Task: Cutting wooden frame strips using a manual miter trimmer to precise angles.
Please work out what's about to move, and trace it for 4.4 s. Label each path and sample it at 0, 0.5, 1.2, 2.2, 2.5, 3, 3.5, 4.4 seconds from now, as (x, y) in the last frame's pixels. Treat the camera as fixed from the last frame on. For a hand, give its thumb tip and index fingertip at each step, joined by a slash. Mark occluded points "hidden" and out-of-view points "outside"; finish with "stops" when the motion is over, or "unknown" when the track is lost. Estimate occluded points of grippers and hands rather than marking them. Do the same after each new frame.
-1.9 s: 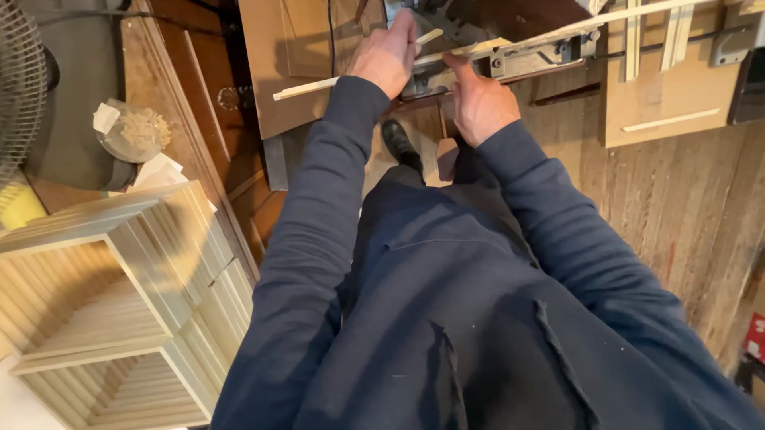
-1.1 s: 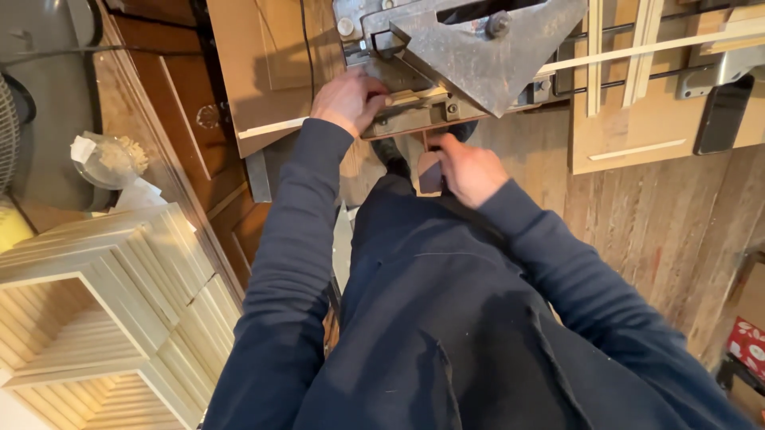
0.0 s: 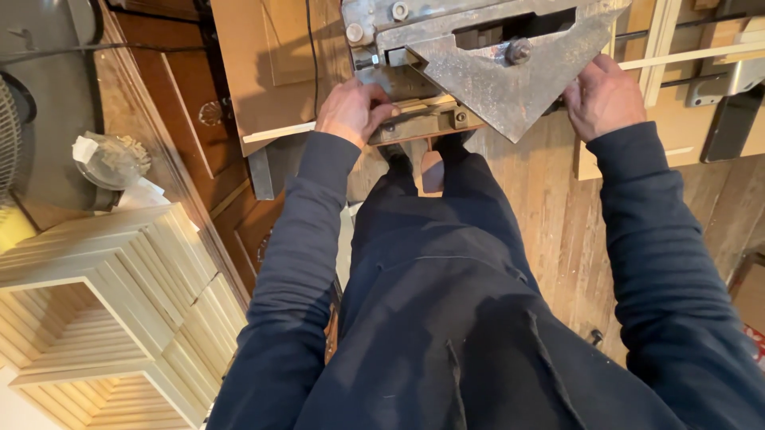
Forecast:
long thin wooden strip: (586, 69) (583, 69) (587, 74) (574, 72) (574, 74) (580, 70) (605, 71) (599, 77)
left hand: (396, 109)/(382, 101) (393, 106)/(385, 101) (414, 107)/(407, 100) (413, 103)/(405, 97) stops
right hand: (567, 81)/(568, 68) (577, 75)/(574, 72) (608, 75)/(599, 74) (610, 72)/(599, 70) (612, 73)/(599, 70) (556, 80)/(557, 68) (531, 78)/(535, 53) (519, 76)/(514, 57)

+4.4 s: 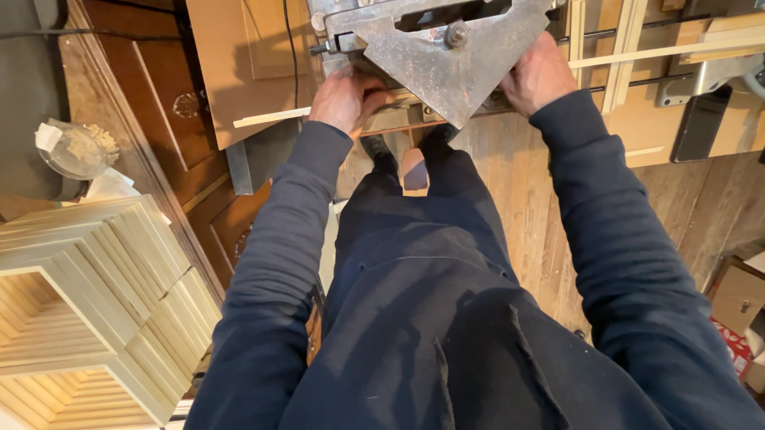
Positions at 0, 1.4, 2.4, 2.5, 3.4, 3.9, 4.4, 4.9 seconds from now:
long thin wooden strip: (576, 64) (561, 67) (557, 65) (558, 61) hidden hidden hidden hidden
short mitered wooden strip: (331, 107) (329, 105) (326, 108) (323, 108) (314, 99) stops
left hand: (388, 96)/(381, 88) (386, 94)/(379, 84) (383, 98)/(378, 88) (381, 97)/(376, 90) (378, 86)/(364, 77) (378, 85)/(365, 74) (381, 83)/(371, 73) (384, 83)/(377, 77)
right hand: (496, 67)/(491, 47) (472, 91)/(473, 67) (466, 91)/(473, 59) (468, 92)/(475, 57) (467, 83)/(473, 73) (475, 80)/(477, 65) (472, 82)/(472, 62) (467, 81)/(471, 61)

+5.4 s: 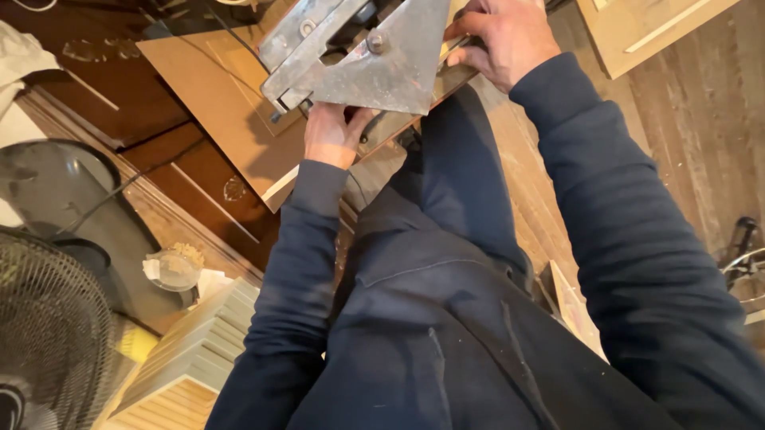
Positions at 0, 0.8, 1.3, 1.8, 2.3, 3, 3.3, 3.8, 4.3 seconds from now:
left hand: (371, 108)/(358, 92) (376, 113)/(362, 92) (373, 110)/(364, 100) (373, 109)/(369, 105) (374, 109)/(366, 106) (372, 110)/(364, 110) (372, 111)/(368, 109) (373, 112)/(367, 107) (373, 108)/(360, 102)
right hand: (455, 63)/(456, 41) (461, 64)/(462, 44) (458, 62)/(461, 42) (459, 66)/(458, 42) (462, 56)/(452, 36) (460, 51)/(455, 16) (465, 54)/(458, 25) (468, 55)/(458, 33) (468, 53)/(457, 34)

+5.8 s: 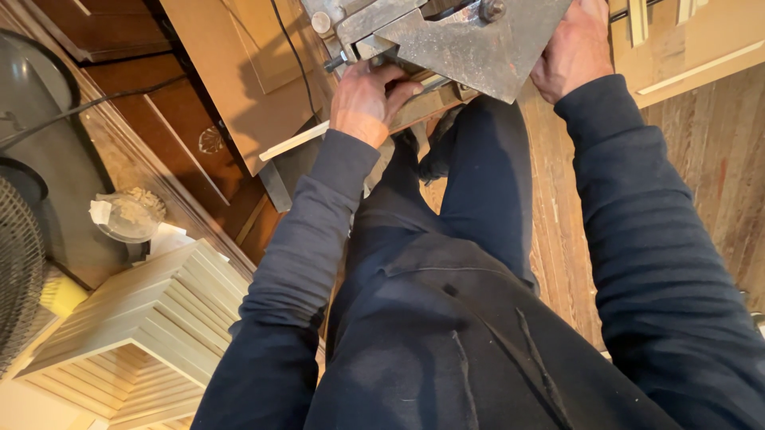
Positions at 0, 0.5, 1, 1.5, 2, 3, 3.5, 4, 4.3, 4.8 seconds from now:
left hand: (419, 87)/(401, 78) (420, 88)/(405, 75) (420, 87)/(406, 75) (421, 87)/(401, 74) (421, 87)/(404, 76) (414, 87)/(412, 80) (411, 84)/(413, 74) (415, 83)/(421, 70) (414, 84)/(414, 75) (414, 83)/(411, 81)

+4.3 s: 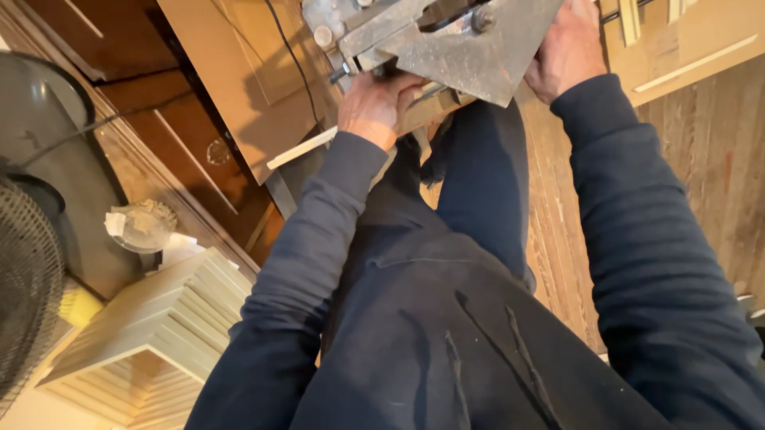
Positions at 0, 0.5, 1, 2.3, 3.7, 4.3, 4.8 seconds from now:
right hand: (522, 51)/(519, 26) (524, 58)/(520, 37) (521, 55)/(520, 38) (522, 59)/(516, 35) (515, 63)/(520, 44) (522, 53)/(524, 33) (520, 48)/(547, 37)

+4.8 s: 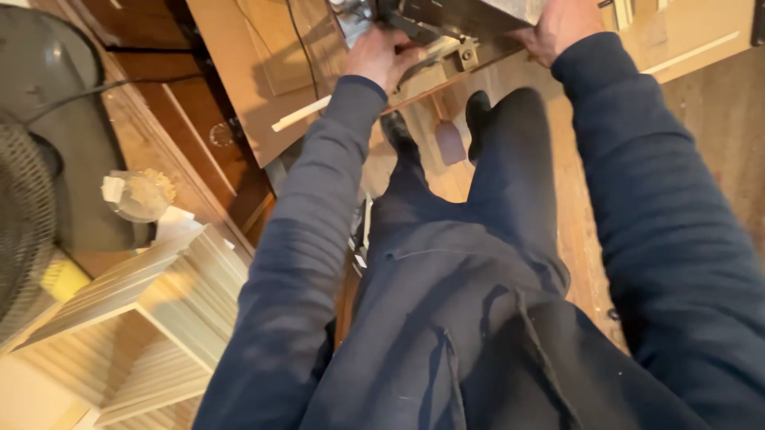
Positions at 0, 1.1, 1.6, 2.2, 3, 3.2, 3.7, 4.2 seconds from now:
short mitered wooden strip: (365, 85) (366, 87) (367, 82) (361, 86) (357, 86) (352, 89) (345, 95) (331, 99)
left hand: (422, 52)/(409, 46) (405, 66)/(395, 32) (412, 60)/(402, 39) (410, 61)/(400, 50) (412, 56)/(402, 53) (409, 59)/(400, 55) (399, 63)/(392, 61) (382, 72)/(374, 67)
right hand: (515, 26)/(541, 17) outside outside outside outside outside outside outside

